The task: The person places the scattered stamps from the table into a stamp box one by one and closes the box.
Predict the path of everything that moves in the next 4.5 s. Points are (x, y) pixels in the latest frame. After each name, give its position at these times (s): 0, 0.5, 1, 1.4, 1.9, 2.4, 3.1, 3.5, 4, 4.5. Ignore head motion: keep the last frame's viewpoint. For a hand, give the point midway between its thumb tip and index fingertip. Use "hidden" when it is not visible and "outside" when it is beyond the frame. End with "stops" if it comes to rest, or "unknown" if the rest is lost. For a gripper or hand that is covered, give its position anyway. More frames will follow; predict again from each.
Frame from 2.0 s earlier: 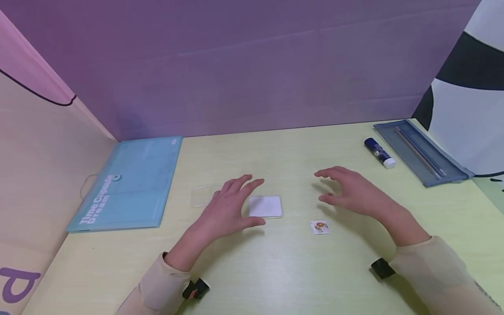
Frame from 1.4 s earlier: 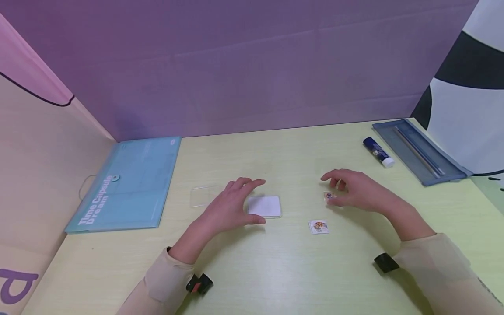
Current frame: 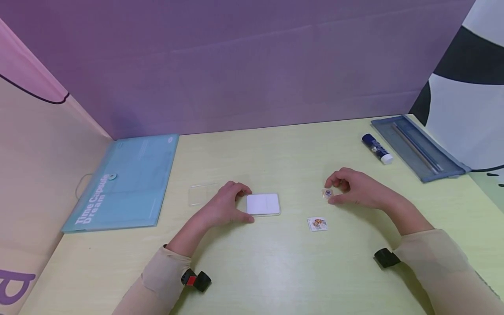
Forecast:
small tan stamp: (328, 193) (328, 194) (327, 196) (327, 196) (326, 194) (320, 191) (306, 194) (302, 194) (295, 196) (289, 196)
right hand: (334, 193) (334, 193) (333, 194) (333, 194) (332, 191) (326, 188) (312, 190) (308, 191) (301, 192) (296, 193)

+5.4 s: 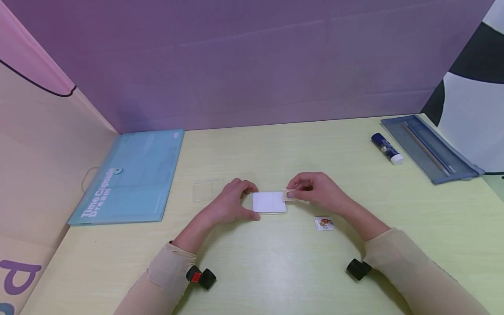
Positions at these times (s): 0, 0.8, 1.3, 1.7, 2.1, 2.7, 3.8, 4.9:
small tan stamp: (290, 195) (279, 198) stops
right hand: (297, 192) (286, 194) (286, 195) (286, 195) (286, 195) (289, 193) (307, 197) (326, 208)

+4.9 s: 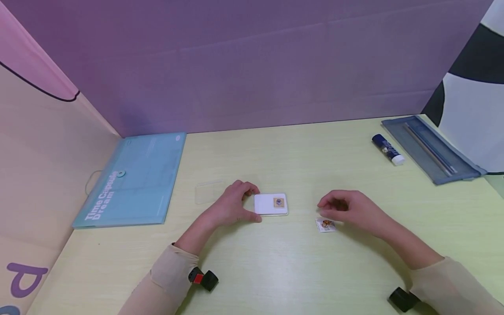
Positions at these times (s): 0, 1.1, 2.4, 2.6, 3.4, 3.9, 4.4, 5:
white stamp with orange picture: (326, 225) (326, 225) (327, 226) (326, 223) (324, 219) (322, 215) (315, 212) (303, 209)
right hand: (328, 210) (330, 219) (331, 222) (331, 220) (330, 214) (328, 211) (321, 207) (310, 204)

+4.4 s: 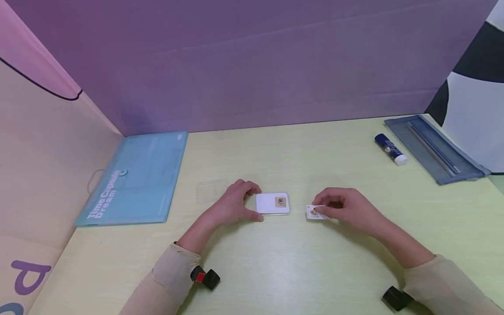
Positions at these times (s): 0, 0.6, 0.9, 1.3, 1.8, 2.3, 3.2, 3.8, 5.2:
white stamp with orange picture: (317, 212) (305, 209) (300, 208) (297, 205) (291, 203) (287, 202) (275, 200) (269, 200) (267, 202)
right hand: (323, 207) (312, 204) (307, 202) (304, 200) (299, 198) (294, 196) (284, 194) (278, 195) (275, 197)

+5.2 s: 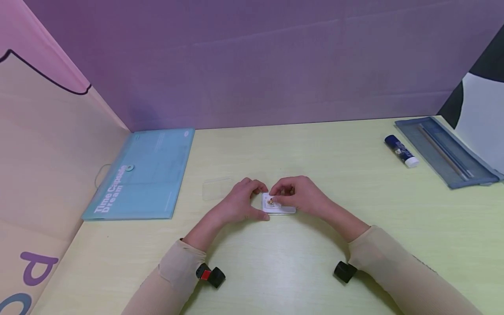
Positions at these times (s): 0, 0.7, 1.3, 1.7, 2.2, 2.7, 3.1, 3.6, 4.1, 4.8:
left hand: (277, 203) (277, 203) (277, 203) (270, 195) (258, 191) (239, 189) (223, 187) (217, 187) stops
right hand: (281, 197) (282, 195) (284, 189) (280, 186) (272, 184) (264, 185) (257, 186) (251, 186) (245, 185) (243, 185)

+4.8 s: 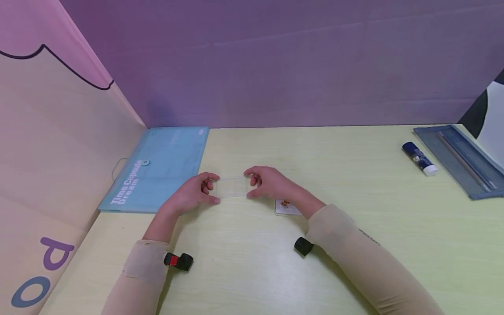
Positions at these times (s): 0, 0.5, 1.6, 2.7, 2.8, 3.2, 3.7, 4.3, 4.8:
clear plastic box lid: (232, 186) (232, 187) (235, 189) (253, 188) (255, 188) (263, 190) (274, 193) (284, 196) (291, 199)
left hand: (231, 189) (231, 190) (234, 189) (250, 187) (252, 187) (259, 188) (268, 191) (277, 194) (284, 197)
right hand: (256, 184) (255, 186) (257, 185) (275, 186) (277, 186) (285, 187) (295, 191) (305, 195) (312, 198)

